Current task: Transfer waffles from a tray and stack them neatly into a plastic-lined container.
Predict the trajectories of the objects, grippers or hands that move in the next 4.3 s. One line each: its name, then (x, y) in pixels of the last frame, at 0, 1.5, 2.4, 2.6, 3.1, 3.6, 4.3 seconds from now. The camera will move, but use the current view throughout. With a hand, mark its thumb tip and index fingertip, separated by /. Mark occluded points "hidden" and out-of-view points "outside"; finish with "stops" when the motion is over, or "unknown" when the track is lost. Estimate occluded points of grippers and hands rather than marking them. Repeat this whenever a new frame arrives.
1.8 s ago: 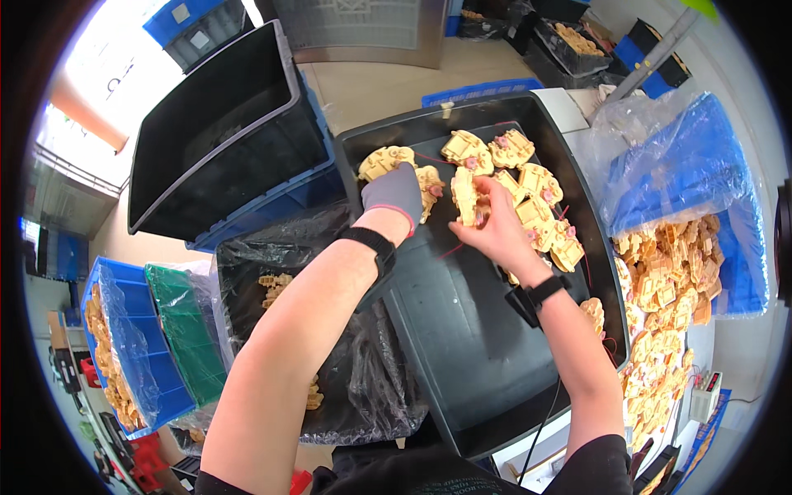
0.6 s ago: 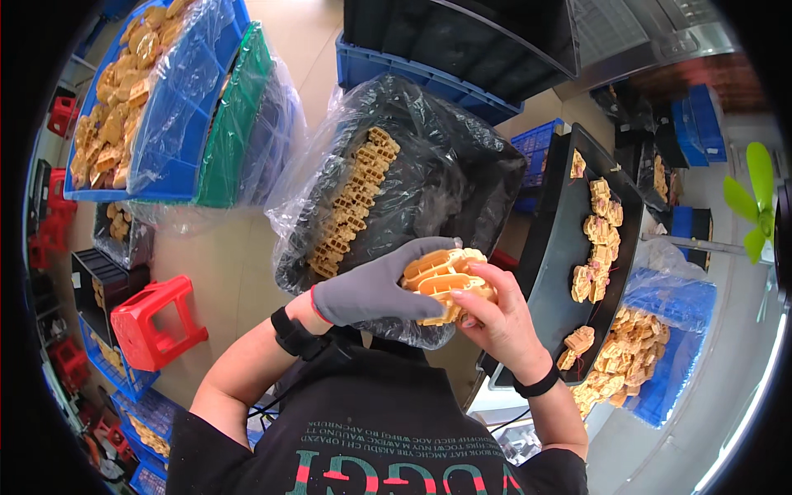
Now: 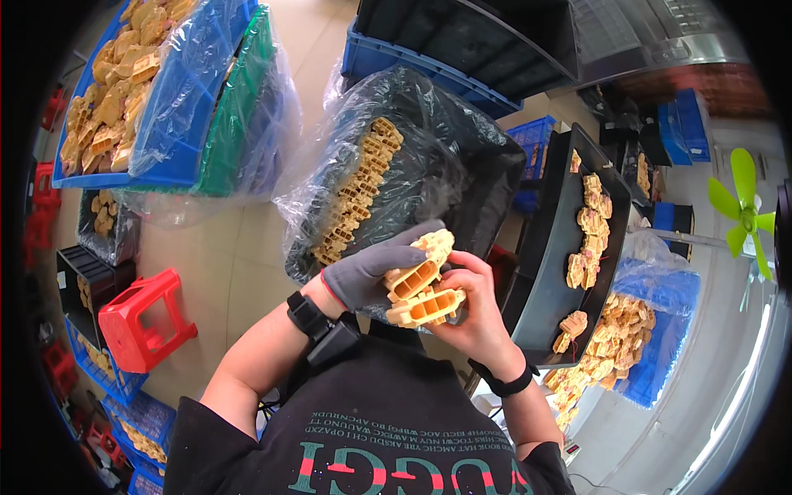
tan waffle-like plastic piece: (418, 265) (416, 164) (392, 129) (392, 124) (404, 129) (400, 131) (387, 120)
tan waffle-like plastic piece: (426, 308) (430, 167) (406, 124) (407, 117) (416, 125) (403, 121) (397, 119)
left hand: (419, 249)/(443, 231) (387, 169)/(384, 163) (385, 166)/(385, 145) (390, 160)/(387, 139) (397, 144)/(397, 126) (387, 147)/(386, 143) (383, 152)/(381, 142)
right hand: (425, 319)/(451, 283) (419, 184)/(430, 169) (406, 135)/(407, 121) (405, 136)/(411, 116) (412, 147)/(425, 123) (403, 146)/(411, 121) (389, 126)/(405, 124)

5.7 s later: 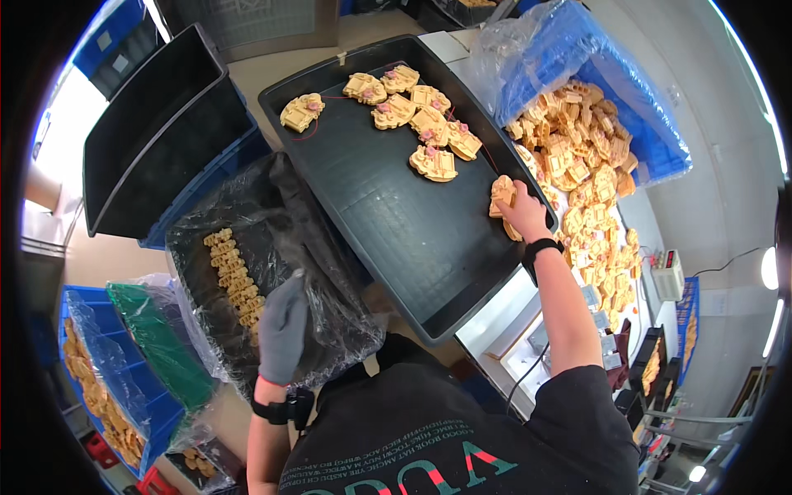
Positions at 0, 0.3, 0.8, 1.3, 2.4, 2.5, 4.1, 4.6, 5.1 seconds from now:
tan waffle-like plastic piece: (502, 194) (422, 229) (340, 335) (315, 355) (331, 361) (330, 361) (328, 335) (298, 367) (301, 367)
tan waffle-like plastic piece: (433, 163) (433, 163) (429, 154) (428, 198) (358, 347) (357, 368) (355, 325) (323, 359) (325, 360)
tan waffle-like plastic piece: (512, 228) (512, 228) (512, 228) (512, 228) (512, 228) (512, 228) (512, 228) (508, 217) (412, 249)
left hand: (302, 304)/(298, 280) (392, 275)/(375, 239) (312, 318)/(322, 288) (274, 352)/(290, 317) (313, 356)/(323, 318) (348, 361)/(325, 322) (295, 323)/(335, 290) (322, 351)/(298, 322) (291, 350)/(296, 324)
right hand: (500, 203)/(517, 182) (429, 242)/(435, 207) (429, 169)/(439, 143) (422, 210)/(428, 175) (387, 349)/(333, 347) (388, 357)/(348, 378) (383, 287)/(367, 264) (500, 227)/(503, 191) (411, 229)/(395, 208)

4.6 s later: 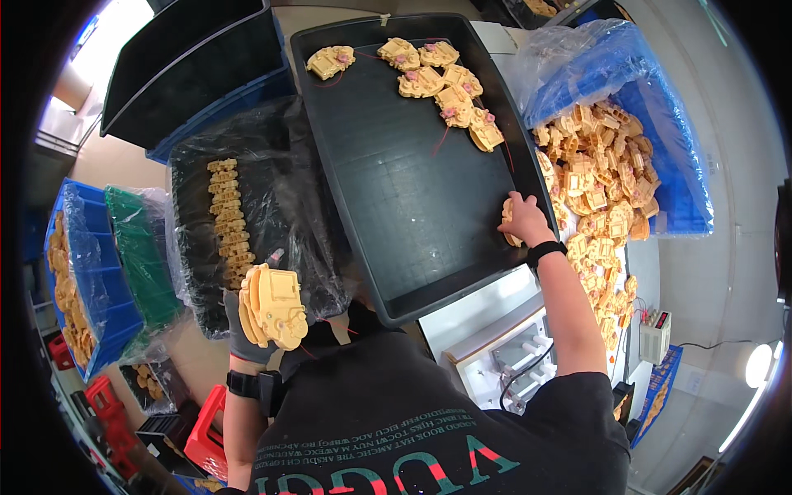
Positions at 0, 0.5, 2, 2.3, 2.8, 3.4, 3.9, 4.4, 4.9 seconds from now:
tan waffle-like plastic piece: (254, 307) (251, 307) (216, 282) (222, 271) (221, 272) (205, 303) (195, 315) (182, 321) (191, 310)
tan waffle-like plastic piece: (280, 307) (276, 307) (230, 271) (239, 259) (238, 258) (220, 289) (206, 301) (191, 309) (200, 298)
tan waffle-like plastic piece: (511, 222) (395, 212) (239, 267) (253, 252) (255, 253) (233, 287) (212, 298) (195, 304) (201, 297)
tan waffle-like plastic piece: (485, 130) (485, 130) (485, 130) (486, 123) (496, 148) (261, 257) (224, 284) (224, 289) (220, 302)
left hand: (280, 298)/(267, 263) (247, 286)/(260, 262) (193, 260)/(238, 232) (194, 249)/(250, 221) (197, 258)/(244, 224) (182, 287)/(223, 252) (173, 295)/(199, 264) (162, 306)/(188, 271) (167, 298)/(207, 255)
right hand: (501, 229)/(515, 194) (397, 194)/(390, 171) (255, 236)/(266, 215) (473, 132)/(490, 114) (492, 158)/(504, 139) (259, 241)/(262, 239) (211, 302)/(242, 274) (225, 314)/(233, 283) (239, 303)/(198, 294)

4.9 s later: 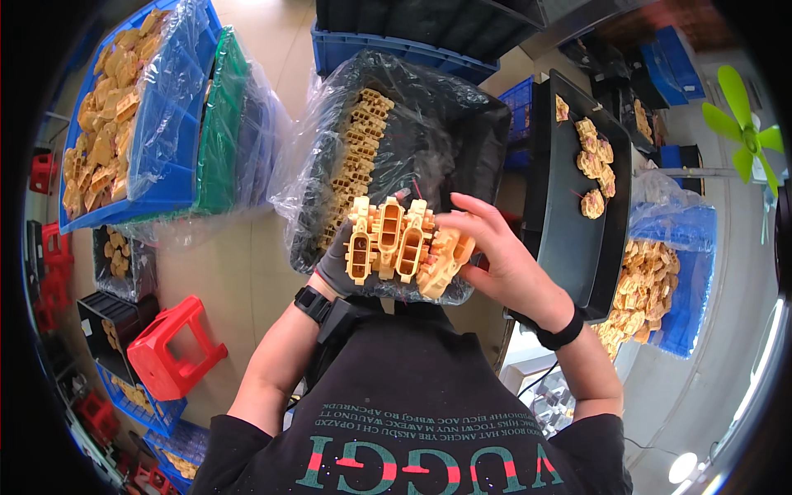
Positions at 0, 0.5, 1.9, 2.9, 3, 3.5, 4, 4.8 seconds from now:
tan waffle-like plastic piece: (360, 241) (372, 246) (400, 237) (374, 260) (375, 261) (369, 255) (379, 253) (379, 253)
tan waffle-like plastic piece: (389, 236) (399, 237) (410, 227) (376, 248) (376, 250) (369, 245) (379, 243) (379, 243)
tan waffle-like plastic piece: (413, 241) (422, 242) (417, 221) (377, 238) (377, 240) (370, 236) stops
tan waffle-like plastic piece: (444, 260) (449, 242) (425, 213) (377, 224) (376, 226) (371, 226) (378, 220) (378, 220)
tan waffle-like plastic piece: (593, 204) (593, 204) (593, 204) (593, 204) (593, 204) (593, 204) (593, 204) (566, 211)
left hand: (351, 214)/(407, 195) (367, 231)/(400, 203) (396, 229)/(397, 225) (381, 273)/(371, 264) (383, 271)/(371, 262) (380, 272)/(377, 261) (365, 223)/(364, 210) (583, 176)/(591, 165)
right hand: (464, 270)/(437, 242) (456, 234)/(448, 210) (417, 196)/(403, 213) (370, 225)/(376, 216) (373, 231)/(378, 220) (372, 234)/(373, 221) (399, 185)/(396, 181) (574, 212)/(574, 216)

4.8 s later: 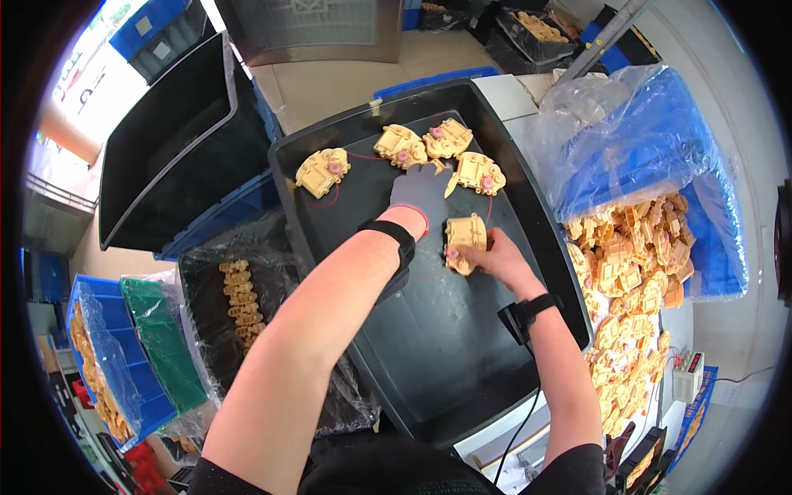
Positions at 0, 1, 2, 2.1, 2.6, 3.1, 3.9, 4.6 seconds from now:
tan waffle-like plastic piece: (465, 241) (338, 397) (390, 394) (395, 393) (358, 401) (302, 401) (232, 423) (215, 416)
tan waffle-like plastic piece: (433, 171) (311, 411) (351, 381) (358, 380) (312, 399) (272, 417) (215, 436) (199, 428)
tan waffle-like plastic piece: (479, 173) (479, 173) (479, 173) (479, 173) (479, 172) (439, 296) (232, 410) (239, 397)
left hand: (440, 198)/(445, 171) (324, 403)/(350, 355) (343, 347)/(389, 340) (330, 339)/(392, 341) (286, 365)/(351, 350) (246, 389)/(288, 382) (192, 415)/(230, 395) (179, 414)/(215, 378)
right hand: (459, 249)/(479, 240) (346, 408)/(316, 392) (401, 389)/(359, 337) (407, 407)/(359, 340) (476, 195)/(481, 163) (423, 316)/(432, 264) (244, 428)/(203, 425) (247, 436)/(225, 391)

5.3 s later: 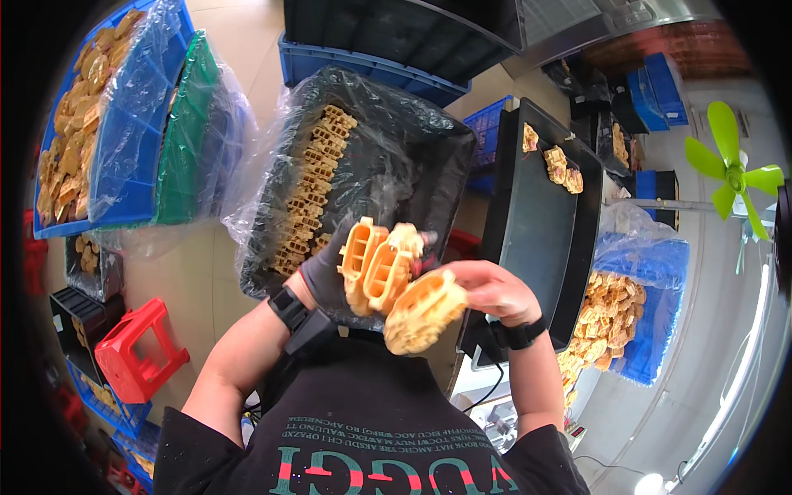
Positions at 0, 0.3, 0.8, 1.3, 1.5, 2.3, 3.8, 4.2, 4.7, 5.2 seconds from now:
tan waffle-like plastic piece: (391, 267) (398, 302) (426, 272) (375, 253) (355, 258) (304, 293) (334, 298) (348, 288) (367, 283) (371, 273)
tan waffle-like plastic piece: (360, 264) (370, 295) (399, 265) (346, 249) (325, 254) (277, 297) (310, 306) (324, 298) (342, 293) (350, 281)
tan waffle-like plastic piece: (424, 312) (444, 317) (475, 280) (423, 262) (402, 269) (327, 307) (353, 298) (366, 287) (391, 277) (395, 266)
tan waffle-like plastic piece: (530, 137) (530, 137) (517, 139) (524, 206) (516, 240) (357, 330) (375, 316) (389, 285) (414, 278) (418, 260)
left hand: (353, 212)/(418, 234) (390, 268)/(421, 270) (417, 234)/(444, 242) (384, 238)/(402, 218) (362, 247)/(385, 222) (271, 258)/(323, 247) (282, 282)/(350, 260) (297, 272)/(358, 251) (326, 263)/(369, 244) (339, 251)/(364, 230)
right hand: (465, 297)/(427, 278) (458, 292)/(443, 287) (514, 152)/(519, 122) (518, 210)/(531, 195) (540, 233)/(509, 215) (387, 353)/(372, 296) (372, 309)/(371, 267) (378, 318)/(400, 246) (394, 310)/(411, 242) (406, 283)/(415, 231)

